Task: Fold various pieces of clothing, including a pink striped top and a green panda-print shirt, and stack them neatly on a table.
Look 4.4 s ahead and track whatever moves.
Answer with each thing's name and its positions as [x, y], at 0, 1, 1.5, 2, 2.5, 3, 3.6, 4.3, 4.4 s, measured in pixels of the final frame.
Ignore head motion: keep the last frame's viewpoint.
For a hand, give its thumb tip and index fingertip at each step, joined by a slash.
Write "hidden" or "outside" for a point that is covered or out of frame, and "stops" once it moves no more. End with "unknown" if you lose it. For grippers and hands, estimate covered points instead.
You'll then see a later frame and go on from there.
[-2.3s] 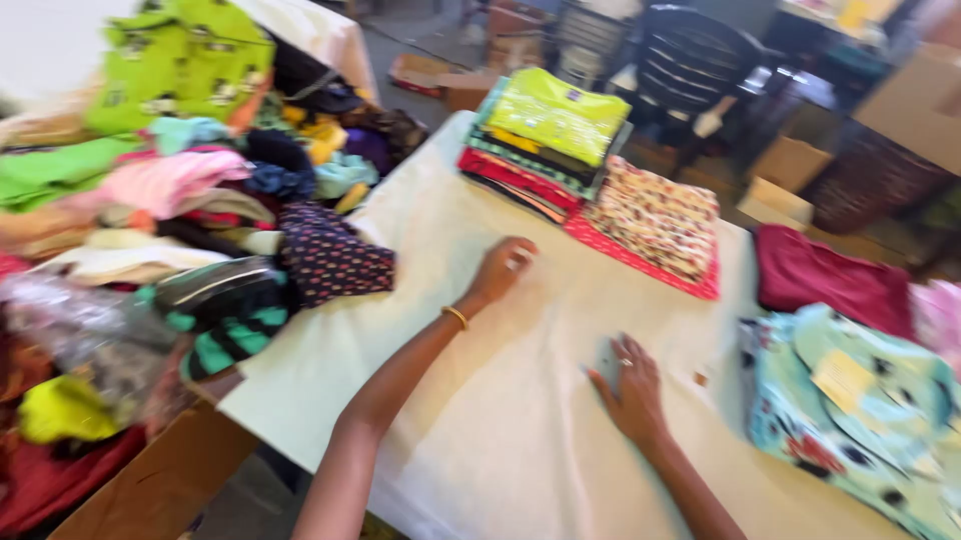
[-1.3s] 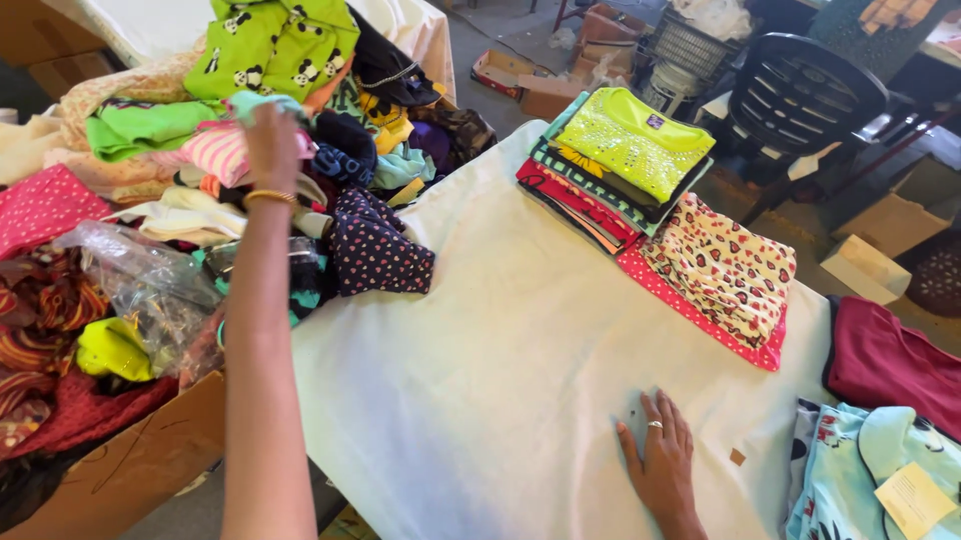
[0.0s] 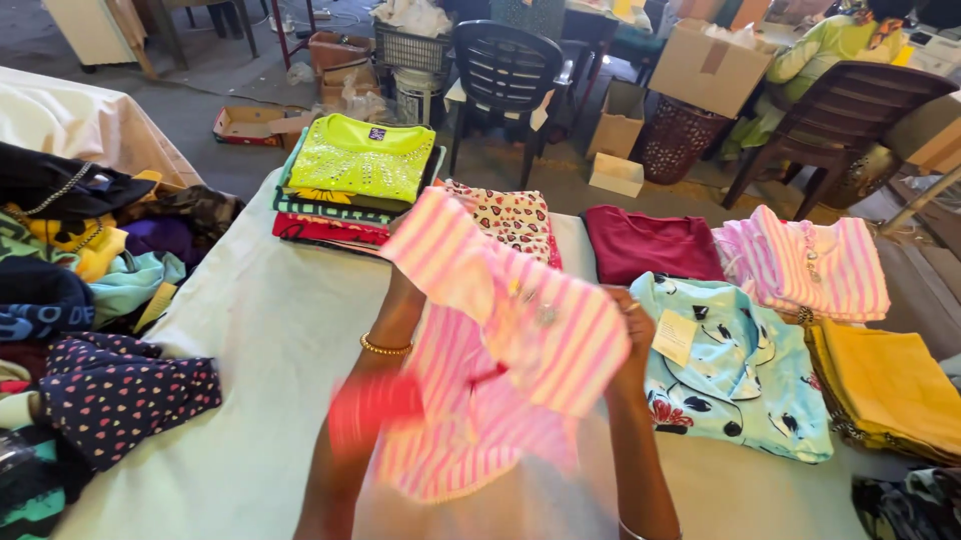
pink striped top: [488, 337] [487, 370] [538, 318] [563, 355] [580, 366] [544, 338] [582, 440] [502, 421] [505, 417]
left hand: [447, 204]/[473, 207] [438, 262]/[449, 246] [478, 313]/[451, 224] [422, 230]/[424, 224] [534, 410]/[535, 339] [406, 235]/[413, 220] [343, 323]/[346, 316] [396, 292]/[376, 298] [402, 285]/[389, 286]
right hand: [581, 312]/[581, 299] [527, 362]/[544, 353] [655, 289]/[658, 300] [645, 303]/[669, 311] [661, 304]/[681, 314] [641, 361]/[675, 334] [808, 507]/[785, 462] [622, 321]/[638, 314] [629, 314]/[652, 302]

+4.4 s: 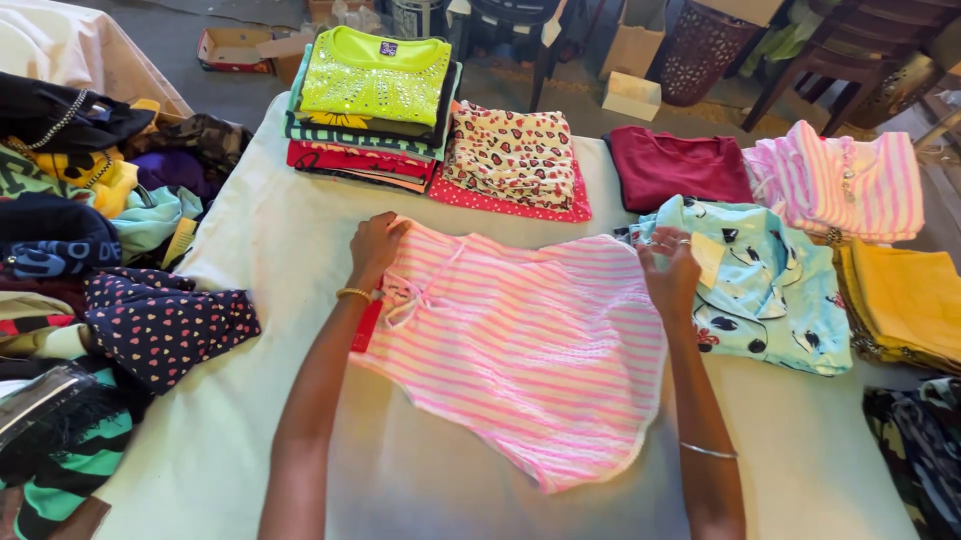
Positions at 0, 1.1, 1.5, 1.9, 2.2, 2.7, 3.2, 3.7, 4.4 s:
pink striped top: [518, 345] [517, 345] [515, 341] [518, 348] [520, 339] [516, 333] [509, 335] [512, 341] [495, 334]
left hand: [410, 223]/[396, 224] [350, 355]/[370, 349] [361, 351]/[367, 327] [365, 339]/[364, 329] [368, 337]/[366, 323] [469, 433]/[495, 422] [543, 473]/[563, 403] [513, 315]/[524, 308] [429, 264]/[424, 249]
right hand: [639, 244]/[663, 231] [581, 484]/[566, 455] [604, 424]/[601, 398] [582, 446]/[584, 418] [601, 408]/[607, 392] [582, 404]/[585, 396] [557, 280]/[566, 253] [583, 243]/[584, 233] [590, 263]/[599, 250]

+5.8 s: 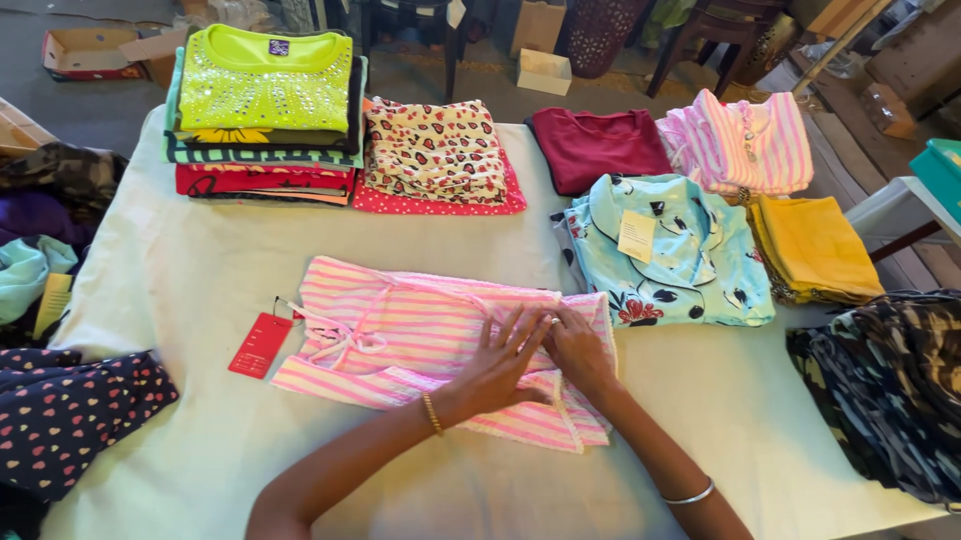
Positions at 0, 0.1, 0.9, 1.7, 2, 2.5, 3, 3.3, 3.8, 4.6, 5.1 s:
pink striped top: [451, 348] [448, 349] [448, 346] [449, 352] [452, 353] [445, 337] [384, 339] [373, 331] [361, 334] [339, 328] [439, 317]
left hand: [549, 398]/[546, 321] [560, 404]/[546, 319] [530, 358]/[527, 327] [573, 455]/[573, 388] [575, 454]/[573, 405] [525, 401]/[541, 370] [315, 374]/[305, 350] [291, 385]/[275, 365] [404, 452]/[396, 382] [406, 512]/[416, 519] [382, 409]/[381, 383]
right hand: [542, 334]/[547, 317] [546, 334]/[550, 319] [539, 360]/[544, 354] [554, 328]/[571, 310] [551, 332]/[567, 311] [538, 293]/[522, 292] [395, 299]/[383, 290] [385, 273]/[398, 248] [434, 298]/[405, 262] [399, 320]/[384, 303] [513, 304]/[497, 304]

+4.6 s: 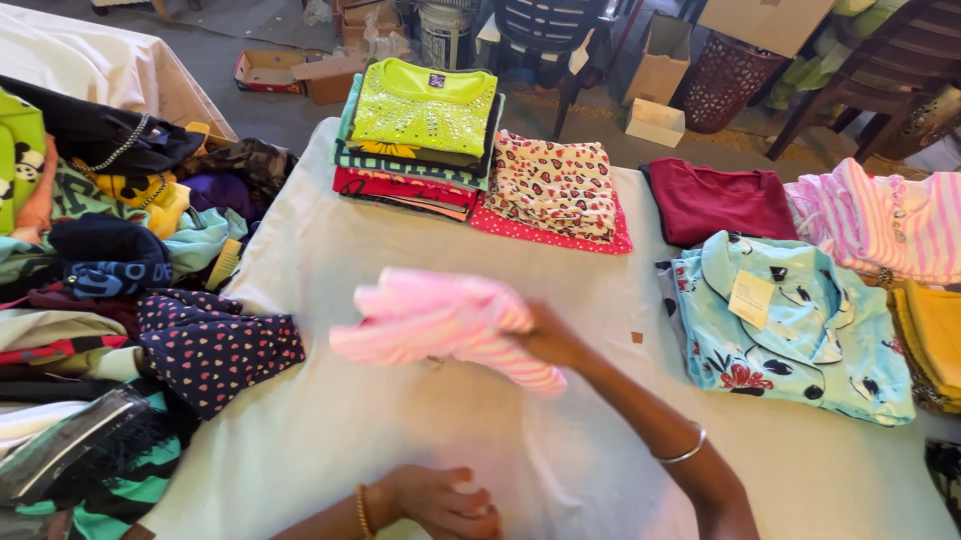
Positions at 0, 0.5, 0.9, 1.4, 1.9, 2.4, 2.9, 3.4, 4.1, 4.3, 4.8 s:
pink striped top: [447, 327] [531, 338] [531, 335] [531, 336] [542, 336] [542, 339] [532, 336] [534, 345] [535, 365] [604, 375] [915, 297]
left hand: [484, 516]/[494, 525] [472, 412]/[472, 387] [485, 384]/[464, 355] [487, 365]/[460, 342] [501, 367]/[509, 353] [506, 401]/[505, 382] [511, 367]/[482, 381] [502, 388]/[480, 363] [495, 379]/[479, 369] [554, 358]/[545, 345] [841, 280]/[841, 252]
right hand: [502, 332]/[491, 313] [611, 341]/[591, 338] [623, 342]/[652, 312] [578, 302]/[592, 288] [579, 304]/[592, 287] [586, 302]/[599, 293] [592, 293]/[595, 299] [575, 323]/[582, 321] [580, 335]/[581, 324] [643, 337]/[635, 329] outside/[957, 287]

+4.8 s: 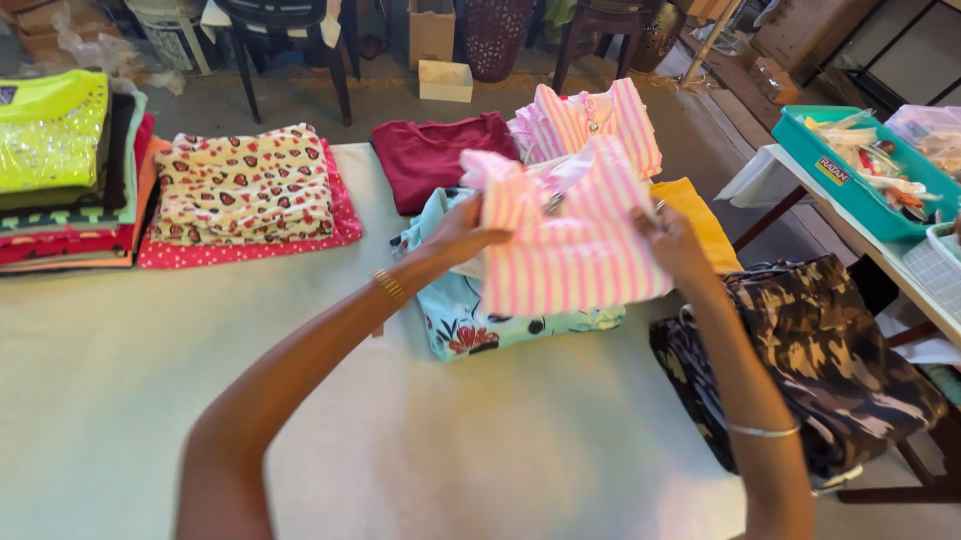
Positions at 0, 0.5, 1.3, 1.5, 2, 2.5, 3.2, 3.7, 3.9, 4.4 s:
pink striped top: [568, 233] [644, 72] [453, 136] stops
left hand: [511, 234]/[513, 204] [593, 95]/[582, 63] [473, 330]/[474, 272] [289, 426]/[298, 386] [63, 536]/[63, 467] outside outside outside outside outside
right hand: [634, 209]/[626, 206] [711, 74]/[725, 70] [520, 193]/[558, 157] [328, 368]/[311, 316] [239, 467]/[214, 425] [265, 427]/[244, 394] [260, 427]/[244, 396] [255, 428]/[247, 405] [252, 427]/[243, 404] [216, 414]/[222, 377]

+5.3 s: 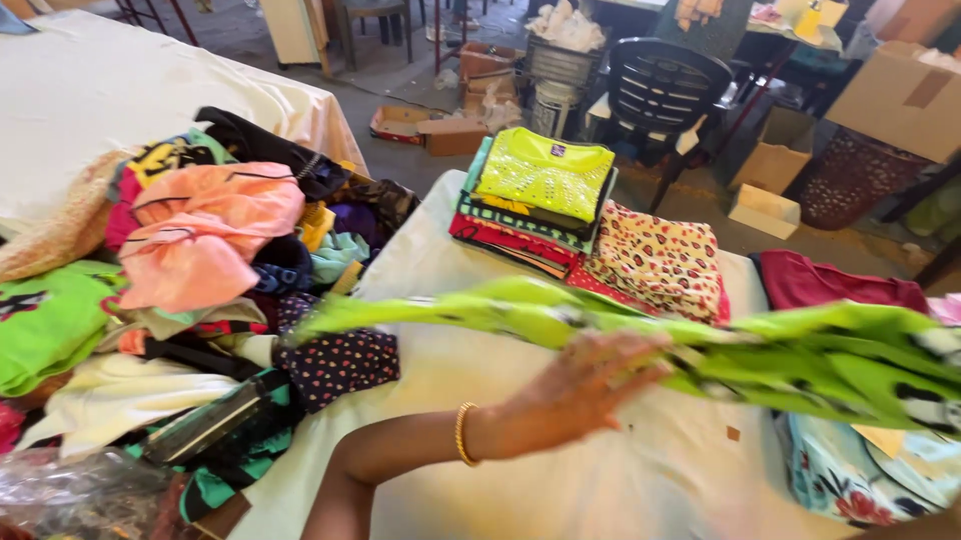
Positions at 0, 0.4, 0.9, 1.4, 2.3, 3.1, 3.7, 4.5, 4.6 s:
green panda-print shirt: [706, 348] [707, 390] [675, 357] [576, 368] [720, 347] [708, 346] [598, 423] [565, 399] [570, 401]
left hand: [621, 437]/[665, 374] [587, 399]/[600, 336] [594, 287]/[600, 283] [488, 234]/[461, 218] [562, 281]/[570, 277] [465, 263]/[469, 246] [748, 376]/[755, 365] outside outside
right hand: [869, 374]/[880, 349] [936, 419]/[936, 424] [798, 368]/[856, 334] [671, 358]/[689, 319] outside outside [951, 538]/[953, 473] [839, 478]/[852, 465] [784, 498]/[794, 498]

